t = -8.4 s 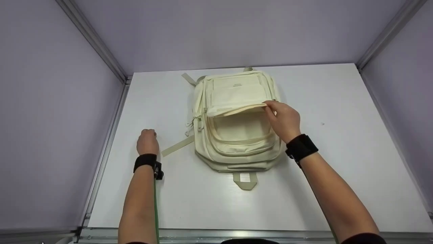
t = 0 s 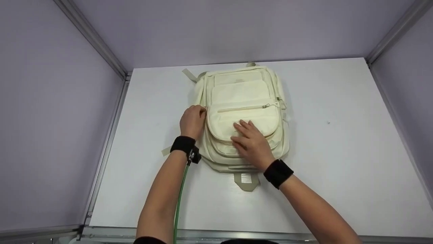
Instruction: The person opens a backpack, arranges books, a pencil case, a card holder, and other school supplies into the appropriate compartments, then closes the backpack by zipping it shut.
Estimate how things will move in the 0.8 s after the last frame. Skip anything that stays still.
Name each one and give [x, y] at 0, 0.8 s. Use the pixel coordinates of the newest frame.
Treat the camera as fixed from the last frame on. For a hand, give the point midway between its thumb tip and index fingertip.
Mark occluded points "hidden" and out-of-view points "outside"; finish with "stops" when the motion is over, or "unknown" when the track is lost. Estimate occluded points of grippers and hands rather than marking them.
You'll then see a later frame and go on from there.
left hand: [207, 110] [208, 123]

